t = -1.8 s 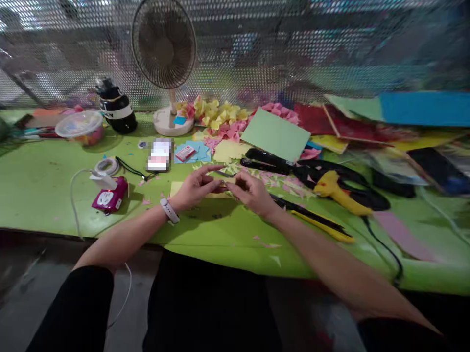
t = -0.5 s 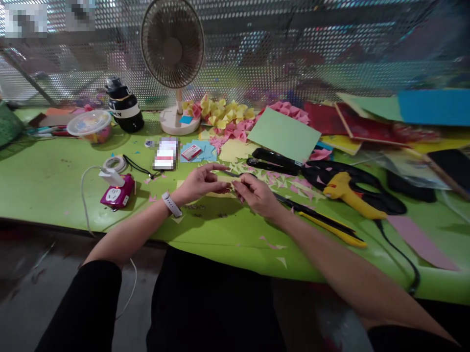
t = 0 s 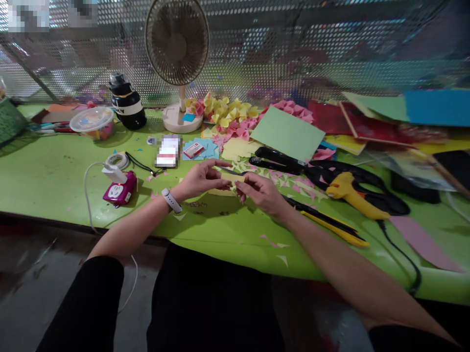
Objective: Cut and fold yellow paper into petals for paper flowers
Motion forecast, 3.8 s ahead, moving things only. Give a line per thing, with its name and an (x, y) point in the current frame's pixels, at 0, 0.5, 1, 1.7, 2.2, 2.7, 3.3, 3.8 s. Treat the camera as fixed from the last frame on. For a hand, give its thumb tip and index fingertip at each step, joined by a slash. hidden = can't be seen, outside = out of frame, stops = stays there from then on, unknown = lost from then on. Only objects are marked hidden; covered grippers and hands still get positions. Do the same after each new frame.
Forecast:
left hand: (230, 184)/(231, 169) (229, 185)/(230, 169) (224, 180)/(225, 166) (229, 180)/(223, 184) (232, 186)/(233, 184) (233, 185)/(233, 184) (235, 191)/(233, 190) (237, 196)/(232, 200)
right hand: (234, 186)/(239, 193) (234, 191)/(236, 195) (235, 185)/(242, 191) (237, 189)/(231, 187) (235, 184)/(235, 183) (235, 184)/(236, 185) (234, 182)/(243, 193) (233, 185)/(240, 194)

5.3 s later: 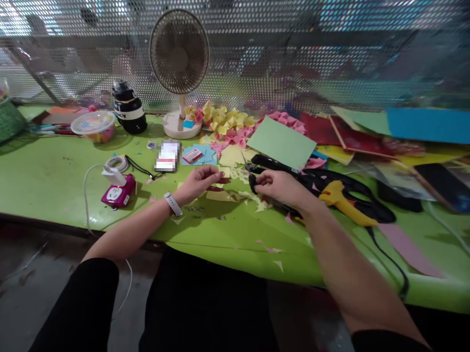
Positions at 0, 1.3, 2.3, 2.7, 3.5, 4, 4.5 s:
small yellow paper piece: (225, 173) (223, 170) (220, 167) (221, 169) (219, 169) stops
black-handled scissors: (251, 177) (233, 186) stops
left hand: (225, 175)/(220, 179) (222, 170)/(215, 176) (218, 168)/(214, 173) (221, 169)/(216, 174) (218, 166)/(213, 172) stops
right hand: (250, 191)/(255, 188) (228, 199)/(236, 197) (230, 197)/(238, 197) (229, 197)/(237, 197) (228, 195)/(239, 199) stops

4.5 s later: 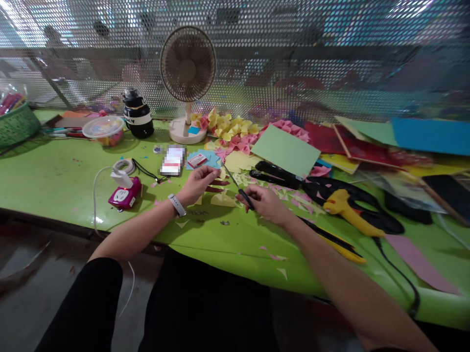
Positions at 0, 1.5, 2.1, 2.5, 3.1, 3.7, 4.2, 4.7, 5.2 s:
small yellow paper piece: (222, 173) (237, 186) (231, 194) (232, 196) (235, 195) (233, 194) (234, 194) (235, 193) (233, 190)
left hand: (223, 171)/(217, 176) (234, 189)/(233, 181) (227, 197)/(221, 194) (233, 192)/(229, 192) (235, 194)/(232, 194) (235, 199)/(233, 192) (232, 197)/(227, 196) (232, 196)/(228, 196) (228, 192)/(224, 193)
right hand: (234, 198)/(244, 202) (237, 189)/(239, 191) (236, 194)/(240, 198) (233, 200)/(238, 204) (233, 198)/(242, 202) (233, 198)/(241, 197) (237, 195)/(240, 186) (236, 194)/(238, 186) (236, 196)/(237, 187)

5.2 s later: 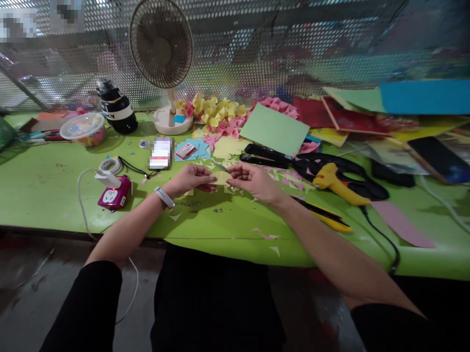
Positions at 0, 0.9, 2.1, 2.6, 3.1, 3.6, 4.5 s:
small yellow paper piece: (222, 178) (202, 166) (214, 188) stops
large black stapler: (266, 156) (245, 179) (238, 198) stops
left hand: (217, 181)/(213, 182) (199, 169)/(193, 169) (218, 198)/(212, 191) stops
right hand: (225, 184)/(226, 175) (248, 184)/(245, 175) (206, 166)/(216, 158) (205, 171)/(212, 156) (205, 173)/(213, 158) (205, 173)/(211, 159) (205, 172)/(211, 162)

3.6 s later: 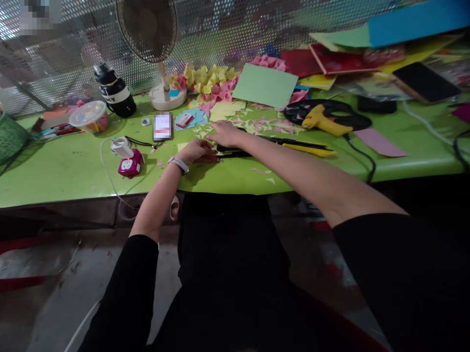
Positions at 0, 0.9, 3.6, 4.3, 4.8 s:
small yellow paper piece: (214, 146) (214, 146) hidden (213, 145) (214, 128)
large black stapler: (235, 149) (234, 149) (233, 146) (235, 143) (255, 110)
left hand: (216, 153)/(212, 149) (217, 154)/(213, 149) (218, 116)/(218, 119) (219, 151)/(216, 147) (210, 131)/(209, 124)
right hand: (204, 137)/(208, 126) (204, 136)/(208, 128) (209, 126)/(208, 134) (232, 153)/(229, 149) (241, 112)/(242, 103)

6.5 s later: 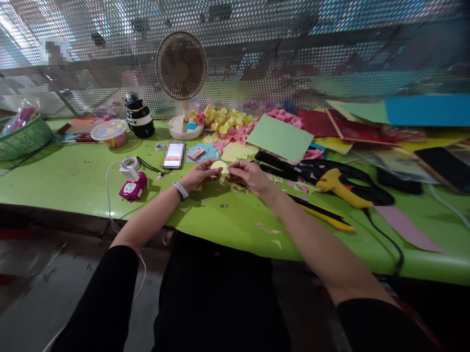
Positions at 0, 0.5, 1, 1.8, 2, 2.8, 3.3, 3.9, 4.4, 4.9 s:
left hand: (221, 170)/(221, 164) (221, 171)/(221, 164) (221, 166)/(217, 163) (222, 165)/(215, 169) (221, 165)/(212, 169) (221, 167)/(214, 170) stops
right hand: (226, 171)/(229, 170) (227, 169)/(229, 170) (228, 171)/(225, 171) (226, 173)/(221, 174) (224, 172)/(220, 172) (225, 175)/(219, 175) (224, 174)/(220, 173) (224, 174)/(224, 174) stops

